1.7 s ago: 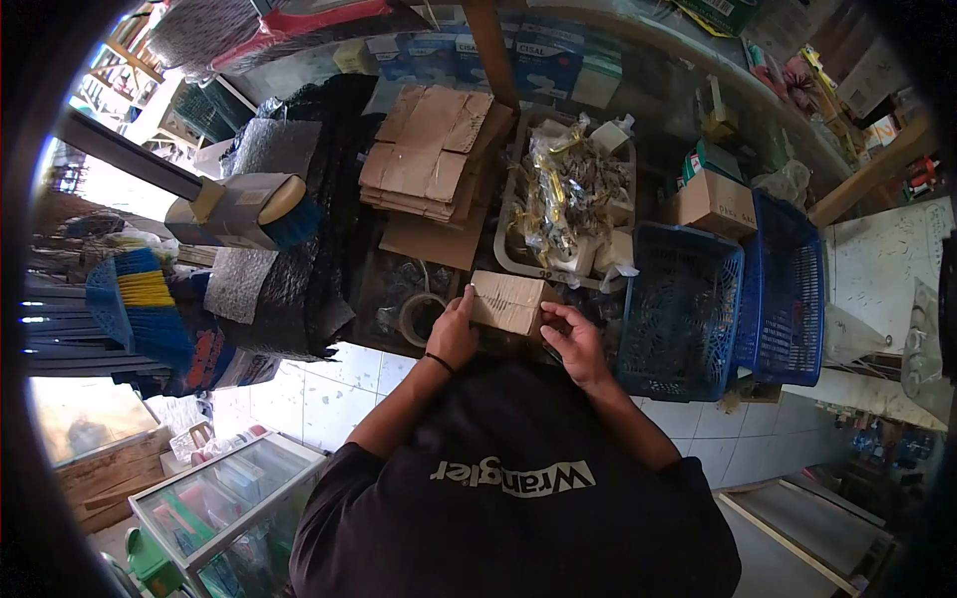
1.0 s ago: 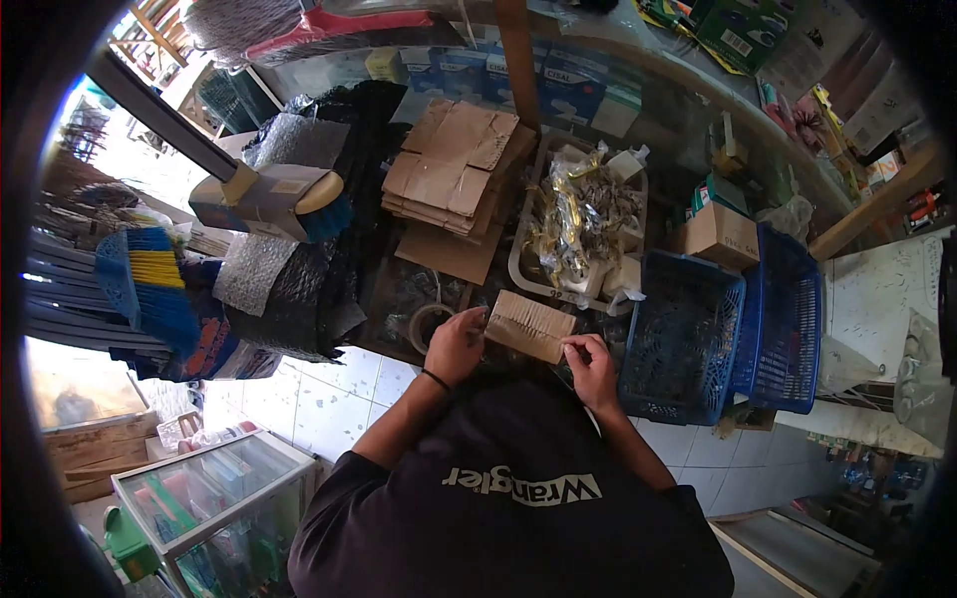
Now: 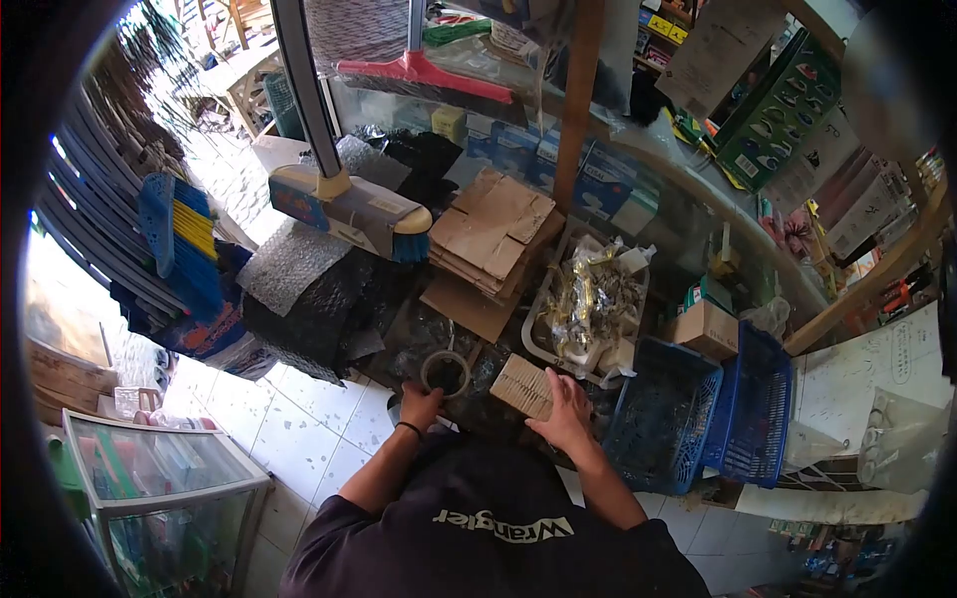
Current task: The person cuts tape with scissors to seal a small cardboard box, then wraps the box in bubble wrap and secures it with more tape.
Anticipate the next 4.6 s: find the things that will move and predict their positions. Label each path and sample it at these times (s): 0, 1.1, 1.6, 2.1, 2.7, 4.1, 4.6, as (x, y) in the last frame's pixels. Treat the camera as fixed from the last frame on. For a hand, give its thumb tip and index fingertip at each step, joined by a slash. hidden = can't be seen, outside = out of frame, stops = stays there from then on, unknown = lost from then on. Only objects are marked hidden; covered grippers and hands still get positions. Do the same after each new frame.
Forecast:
clear bubble wrap sheet: (299, 254) (299, 254) (299, 254) (299, 254) (384, 295) (502, 370) (574, 388)
black bubble wrap sheet: (336, 306) (336, 306) (336, 306) (336, 306) (336, 306) (322, 296) (327, 285)
left hand: (439, 388)/(429, 391) (435, 375)/(413, 361) (389, 376)/(381, 371) (320, 393)/(315, 393) (381, 420)/(381, 418) (380, 403)/(374, 381) (355, 321)/(358, 293)
right hand: (530, 422)/(551, 370) (523, 415)/(549, 365) (500, 392)/(521, 352) (285, 311)/(278, 287) (427, 367)/(433, 360) (666, 388)/(648, 382) (716, 415)/(708, 406)

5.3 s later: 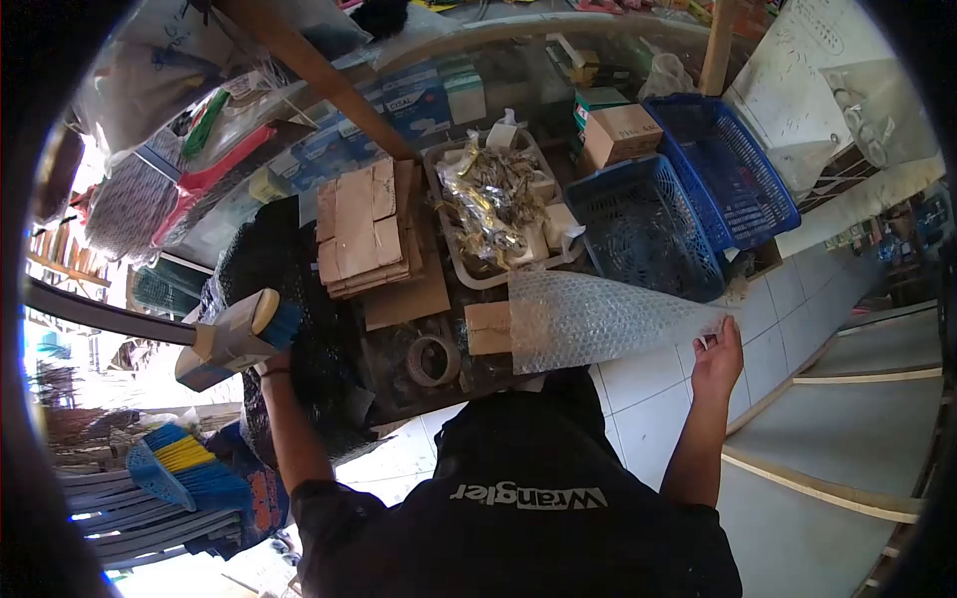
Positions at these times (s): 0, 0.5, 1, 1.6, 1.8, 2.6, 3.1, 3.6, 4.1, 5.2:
clear bubble wrap sheet: (601, 320) (595, 320) (593, 325) (550, 368) (541, 373) (472, 397) (500, 387) (528, 395) (517, 404) (575, 350)
black bubble wrap sheet: (299, 336) (295, 369) stops
left hand: (267, 314)/(260, 308) (458, 346)/(455, 328) (501, 333)/(495, 320) (507, 354)/(510, 342) (509, 363)/(519, 348) (473, 368)/(471, 343) (504, 370)/(502, 345) (503, 378)/(502, 369) (480, 395)/(484, 393) (545, 347)/(536, 347)
right hand: (733, 318)/(724, 314) (724, 331)/(715, 330) (712, 354)/(704, 351) (651, 387)/(660, 385) (579, 352)/(594, 326) (493, 384)/(501, 369) (524, 347)/(529, 347) (536, 336)/(534, 338) (549, 315)/(542, 320) (722, 327)/(718, 332)

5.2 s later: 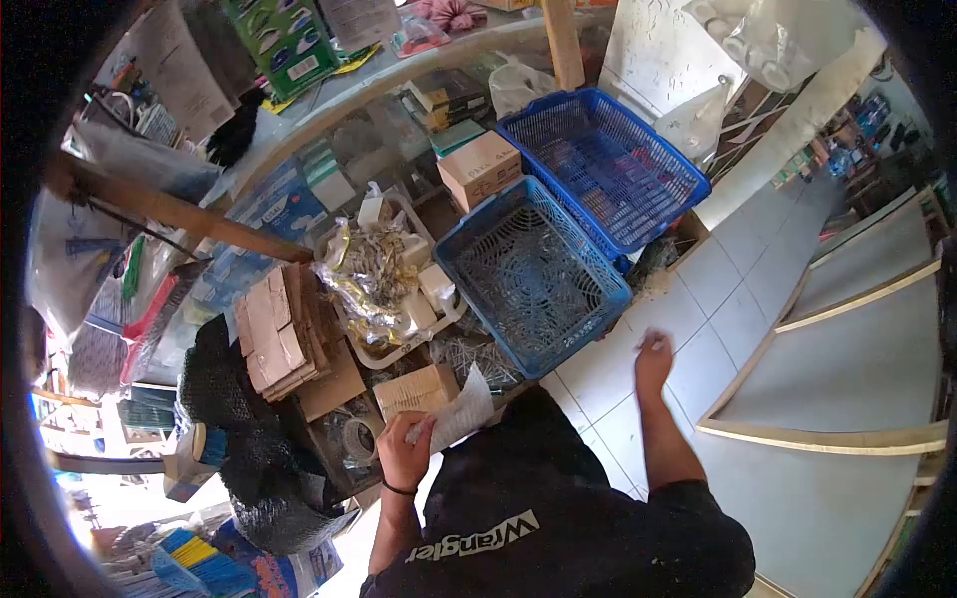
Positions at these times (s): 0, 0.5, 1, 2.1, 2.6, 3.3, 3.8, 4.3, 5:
clear bubble wrap sheet: (461, 414) (478, 388) (479, 379) (437, 441) (444, 444) (429, 451) (429, 443) (429, 448) (441, 465)
left hand: (429, 419)/(421, 421) (438, 396)/(429, 401) (438, 386)/(430, 386) (401, 454)/(398, 449) (399, 451)/(397, 445) (395, 466)/(395, 460) (405, 460)/(414, 460) (401, 464)/(409, 461) (430, 493)/(432, 480)
right hand: (648, 331)/(646, 336) (638, 299)/(648, 291) (644, 315)/(651, 304) (461, 417)/(480, 415) (473, 424)/(492, 425) (447, 420)/(456, 423) (446, 412)/(461, 409) (448, 420)/(461, 411) (436, 423)/(402, 382)

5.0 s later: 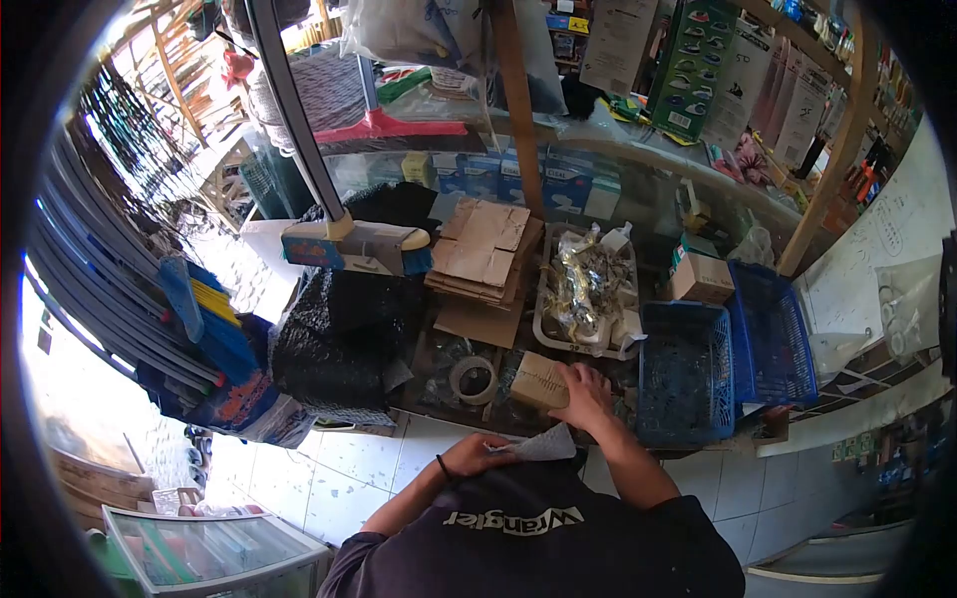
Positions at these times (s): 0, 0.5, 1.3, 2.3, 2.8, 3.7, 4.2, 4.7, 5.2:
small brown cardboard box: (541, 383) (596, 376) (631, 402) (571, 387) (565, 401) (567, 400) (566, 390) stops
clear bubble wrap sheet: (541, 446) (565, 429) (607, 362) (573, 343) (575, 357) (568, 361) (569, 350) stops
left hand: (513, 459)/(517, 452) (535, 429)/(536, 434) (577, 360)/(584, 369) (549, 393)/(558, 351) (527, 400)/(559, 356) (525, 407)/(547, 355) (527, 389)/(543, 338) (529, 391)/(545, 349) (528, 395)/(540, 351)
right hand: (554, 415)/(561, 366) (612, 410)/(627, 357) (655, 436)/(667, 386) (588, 420)/(601, 378) (605, 364)/(595, 368) (615, 366)/(604, 373) (618, 360)/(606, 366) stops

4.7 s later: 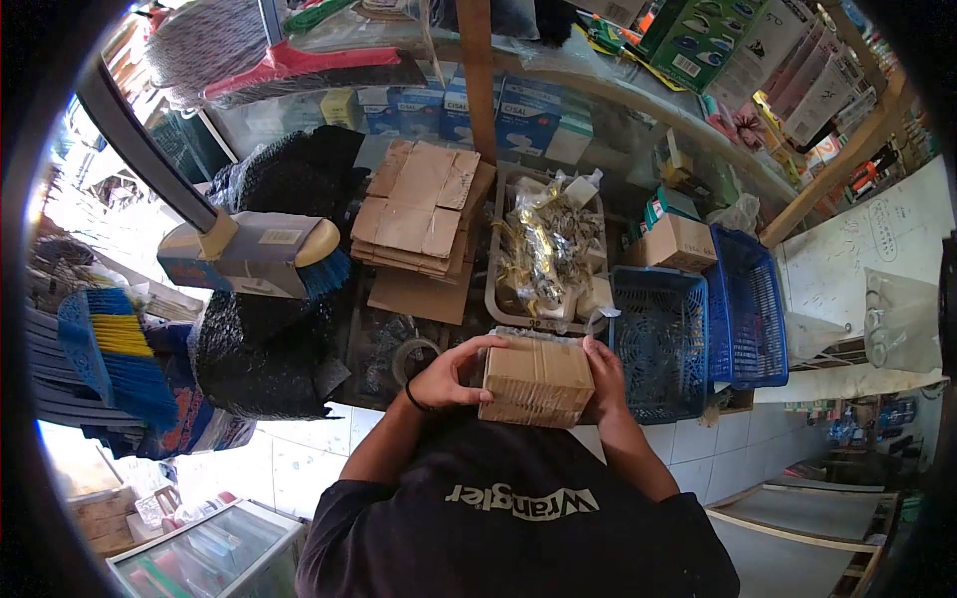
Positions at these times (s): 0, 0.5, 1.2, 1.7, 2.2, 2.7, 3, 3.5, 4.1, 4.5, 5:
small brown cardboard box: (535, 383) (535, 385) (532, 391) (538, 388) (542, 401) (561, 446) (577, 462) (582, 450) (572, 436) stops
clear bubble wrap sheet: (535, 336) (535, 339) (550, 351) (562, 347) (560, 354) (581, 406) (605, 423) (564, 493) (562, 417) (559, 426) (565, 448)
left hand: (490, 402)/(505, 345) (489, 407)/(499, 347) (528, 367)/(529, 330) (532, 404)/(536, 344) (540, 427)/(532, 364) (541, 489)/(564, 411) (554, 512)/(577, 435) (562, 495)/(586, 425) (547, 472)/(571, 425) (551, 472)/(562, 442) (551, 469)/(559, 453)
right hand: (590, 338)/(577, 347) (592, 341)/(573, 350) (586, 357)/(572, 358) (586, 349)/(572, 351) (587, 351)/(573, 354) (604, 351)/(567, 373) (559, 398)/(535, 414) (558, 426)/(529, 435) (534, 485)/(519, 465) (556, 449)/(531, 437) (546, 471)/(527, 448)

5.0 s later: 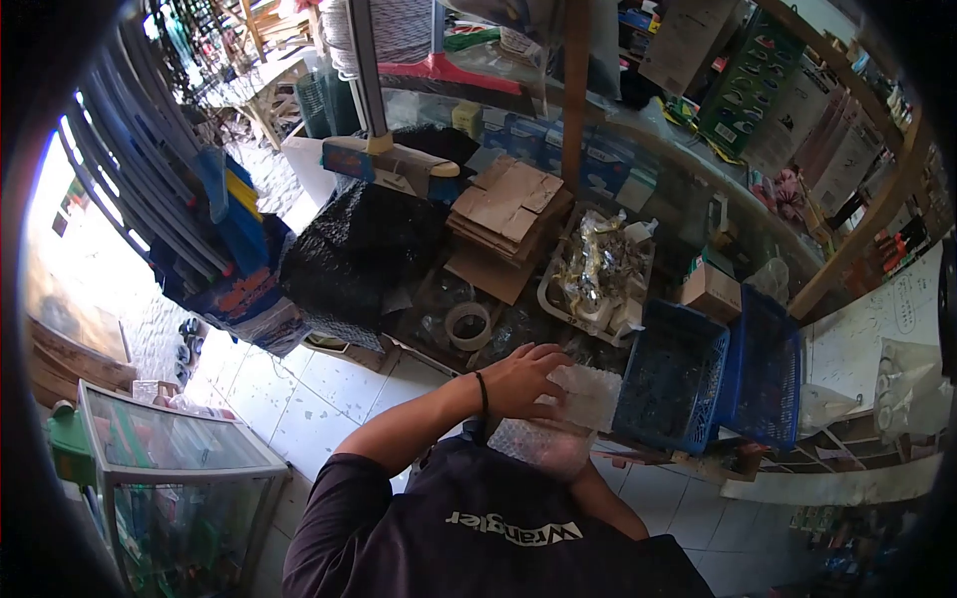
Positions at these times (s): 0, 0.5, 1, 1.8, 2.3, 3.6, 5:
small brown cardboard box: (573, 401) (567, 403) (576, 386) (570, 384) (562, 384) (561, 380) (555, 376)
clear bubble wrap sheet: (565, 408) (562, 411) (574, 394) (574, 384) (569, 386) (564, 385) (557, 372)
left hand: (548, 413)/(559, 401) (535, 421)/(568, 382) (551, 406)/(583, 372) (550, 405)/(581, 370) (545, 405)/(567, 367) (555, 400)/(569, 380) (543, 408)/(548, 390)
right hand: (543, 432)/(533, 409) (538, 424)/(531, 396) (581, 398)/(568, 374) (592, 410)/(568, 394) (575, 414)/(557, 406) (576, 420)/(579, 417) (579, 388)/(583, 386)

